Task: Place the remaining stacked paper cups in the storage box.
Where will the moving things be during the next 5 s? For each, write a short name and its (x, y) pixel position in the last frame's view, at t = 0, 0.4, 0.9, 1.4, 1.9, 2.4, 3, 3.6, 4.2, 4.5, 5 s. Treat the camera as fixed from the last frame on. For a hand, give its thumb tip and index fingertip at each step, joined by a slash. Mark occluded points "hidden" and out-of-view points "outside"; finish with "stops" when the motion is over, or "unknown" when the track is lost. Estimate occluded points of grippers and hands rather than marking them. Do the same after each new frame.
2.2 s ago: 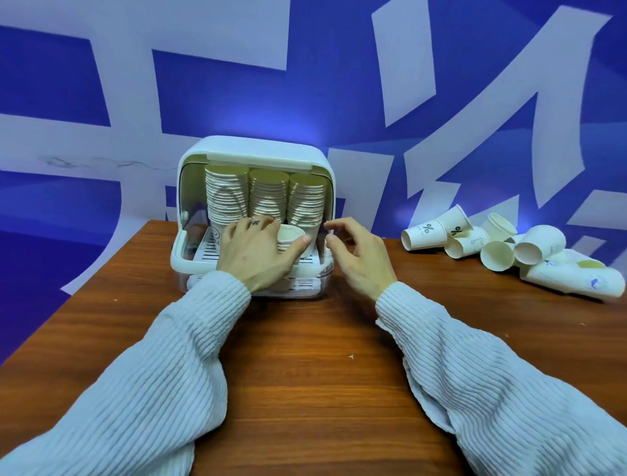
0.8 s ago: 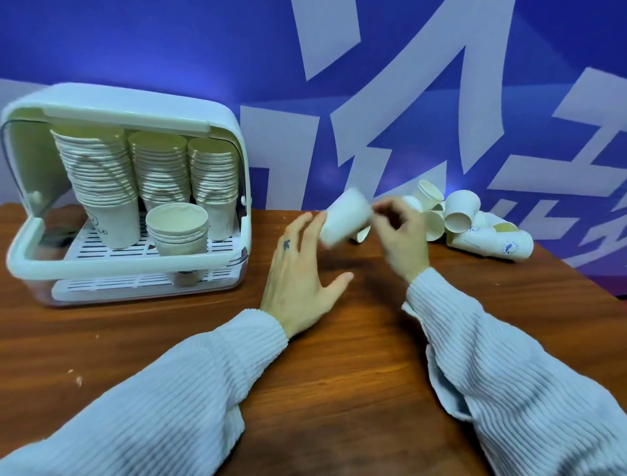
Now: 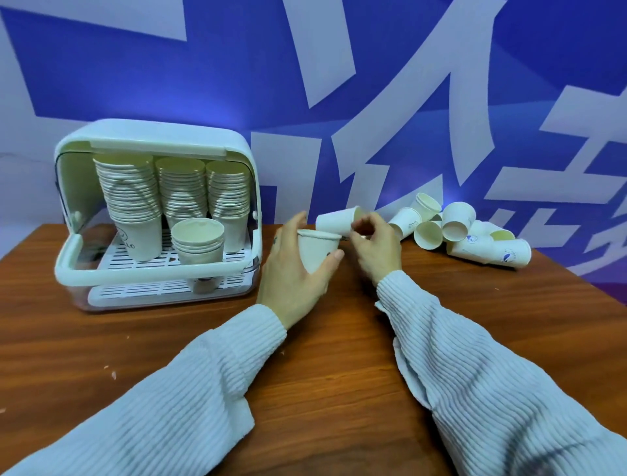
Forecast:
white paper cup with percent sign: (316, 250) (207, 205) (102, 174) (197, 215) (212, 228) (212, 228) (212, 228) (212, 228) (212, 228) (212, 228) hidden
white paper cup with percent sign: (339, 222) (210, 189) (124, 238) hidden hidden hidden hidden hidden hidden hidden hidden
white paper cup with black lettering: (458, 221) (458, 221) (458, 221) (458, 221) (458, 221) (458, 221) (460, 213) (448, 242) (398, 286) stops
white paper cup with blue logo: (510, 253) (510, 253) (510, 253) (510, 253) (510, 253) (510, 253) (510, 253) (510, 253) (510, 253) (529, 261) (508, 258)
left hand: (340, 251)/(305, 212) (210, 170)/(179, 147) (98, 128)/(53, 115) (220, 213)/(188, 192) (234, 228)/(214, 198) (369, 256)/(367, 238) (403, 290)/(398, 260) (406, 291)/(400, 260) (418, 299)/(396, 241) stops
right hand: (351, 233)/(352, 226) (291, 188)/(287, 175) (208, 238)/(188, 231) (225, 233)/(219, 224) (267, 241)/(260, 231) (372, 255)/(364, 244) (451, 228)/(456, 221) (447, 221)/(450, 222) (421, 260)/(417, 262) (519, 251)/(518, 247) (525, 266)/(520, 263)

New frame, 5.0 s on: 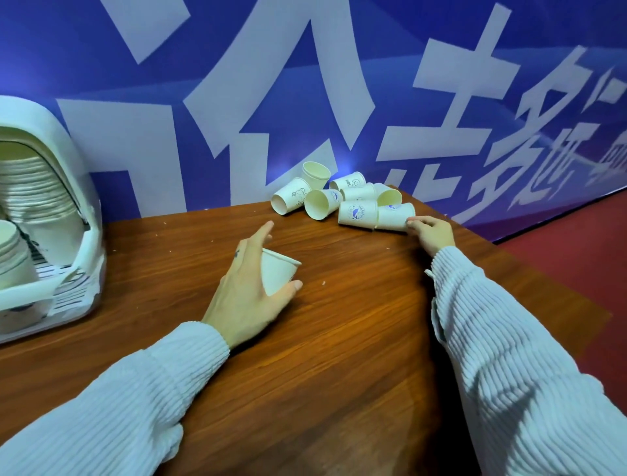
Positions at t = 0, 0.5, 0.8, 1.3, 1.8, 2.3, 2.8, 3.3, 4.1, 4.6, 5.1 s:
white paper cup with black lettering: (276, 272) (274, 272) (266, 266) (16, 236) outside outside outside outside stops
white paper cup with blue logo: (396, 217) (404, 232) (372, 214) (89, 164) outside hidden hidden hidden hidden hidden hidden
white paper cup with blue logo: (358, 214) (358, 214) (358, 214) (358, 214) (358, 214) (358, 214) (358, 214) (358, 214) (354, 215) (311, 236) (266, 257)
left hand: (300, 280)/(268, 219) (296, 267)/(266, 218) (291, 254)/(255, 209) (9, 187)/outside outside outside outside outside (288, 272)/(284, 243) (294, 274)/(269, 221) (280, 266)/(253, 221)
right hand: (409, 222)/(405, 220) (422, 235)/(418, 226) (393, 221)/(390, 211) (162, 172)/(146, 162) outside outside (42, 230)/(25, 213) (104, 239)/(90, 223) (357, 224)/(359, 213) (332, 224)/(330, 210) (303, 226)/(314, 211)

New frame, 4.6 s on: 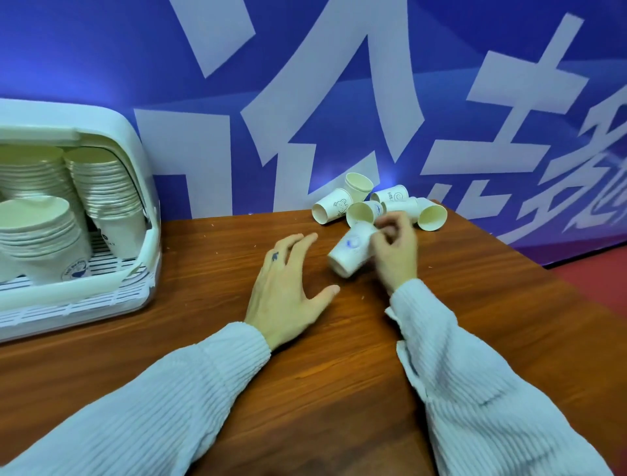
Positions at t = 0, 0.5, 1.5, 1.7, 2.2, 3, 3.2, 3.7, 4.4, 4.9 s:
white paper cup with blue logo: (354, 248) (307, 265) (16, 213) outside outside (16, 209) (31, 216) (24, 212) stops
white paper cup with blue logo: (363, 213) (363, 213) (167, 185) (48, 165) (31, 211) hidden hidden hidden hidden hidden
white paper cup with bunny drawing: (332, 206) (332, 206) (332, 206) (332, 206) (332, 206) (332, 206) (332, 206) (332, 206) (328, 205) (309, 209)
left hand: (335, 286)/(314, 232) (322, 277)/(298, 230) (73, 205)/outside outside outside (38, 209)/(8, 185) (19, 213)/(14, 197) (202, 239)/(200, 208) (310, 266)/(305, 245) (309, 265)/(304, 245)
right hand: (376, 238)/(375, 224) (343, 236)/(354, 222) (195, 185)/(198, 169) (83, 153)/(76, 139) (47, 181)/(39, 180) (67, 195)/(51, 196) (68, 193)/(57, 196) (211, 210)/(203, 211) (320, 211)/(334, 200) (324, 209)/(331, 196)

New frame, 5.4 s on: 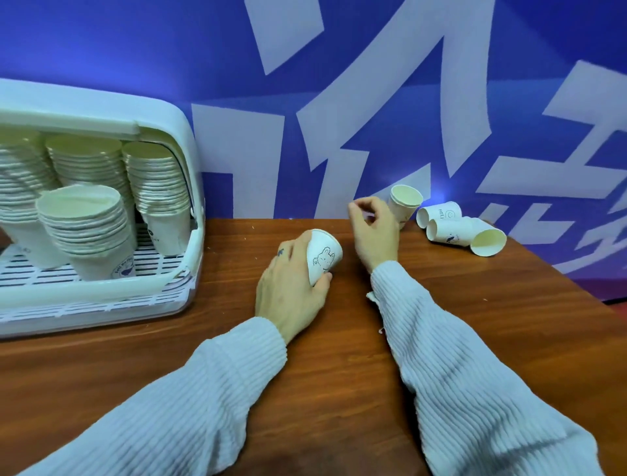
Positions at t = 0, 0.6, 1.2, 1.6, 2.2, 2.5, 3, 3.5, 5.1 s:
white paper cup with bunny drawing: (322, 255) (328, 255) (265, 219) (111, 169) outside outside (87, 185) (81, 195) (81, 195)
white HELLO smiley paper cup: (405, 199) (392, 218) (395, 187) (244, 140) (11, 177) (46, 211) hidden hidden hidden
white HELLO smiley paper cup: (400, 213) (367, 222) (346, 272) (346, 272) (346, 272) (346, 272) (346, 272) (346, 272) (453, 289)
left hand: (328, 272)/(308, 230) (333, 274)/(313, 228) (279, 232)/(243, 193) (141, 174)/(18, 102) outside outside (96, 194)/(54, 154) (185, 243)/(176, 200) (429, 310)/(430, 266)
right hand: (351, 208)/(350, 204) (380, 225)/(392, 234) (414, 175)/(413, 200) (279, 136)/(276, 135) (49, 172)/(35, 160) (61, 229)/(71, 220) (120, 216)/(126, 200) (210, 227)/(209, 217) (493, 256)/(496, 241)

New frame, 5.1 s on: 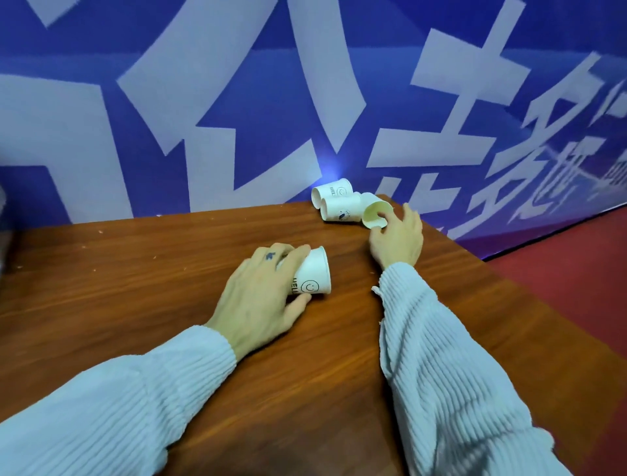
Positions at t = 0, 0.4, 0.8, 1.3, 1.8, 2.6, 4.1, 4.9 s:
white HELLO smiley paper cup: (308, 272) (302, 274) (296, 277) (125, 277) hidden hidden hidden hidden
white paper cup with percent sign: (375, 211) (381, 213) (389, 239) (227, 244) hidden hidden hidden hidden
white paper cup with blue logo: (341, 208) (341, 208) (341, 208) (341, 208) (341, 208) (341, 208) (341, 208) (296, 226)
right hand: (379, 229)/(382, 213) (384, 224)/(385, 219) (398, 255)/(396, 245) (283, 242)/(282, 229) outside outside (316, 241)/(311, 228) (322, 230)/(321, 218)

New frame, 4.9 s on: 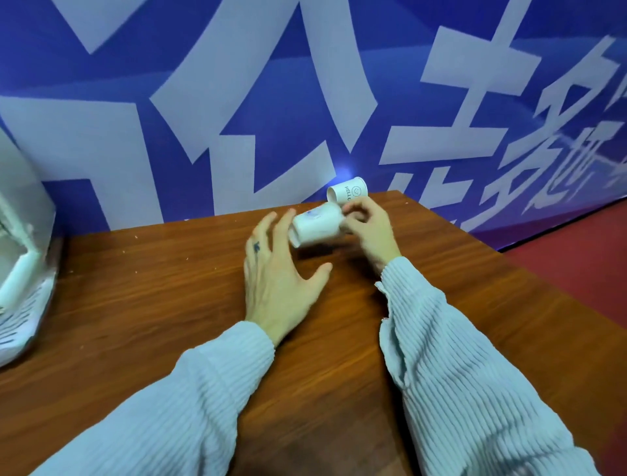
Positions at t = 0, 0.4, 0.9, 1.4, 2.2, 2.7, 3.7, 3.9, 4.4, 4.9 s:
white paper cup with blue logo: (316, 225) (308, 252) (303, 248) (224, 244) outside outside outside outside stops
white HELLO smiley paper cup: (348, 190) (348, 190) (339, 196) (300, 222) outside outside hidden hidden hidden hidden
left hand: (326, 265)/(293, 213) (321, 264)/(298, 226) (315, 259)/(286, 220) (245, 252)/(210, 222) outside outside outside outside outside outside
right hand: (342, 227)/(341, 216) (353, 200)/(355, 192) (350, 202)/(352, 192) (318, 234)/(320, 218) outside outside outside outside outside outside

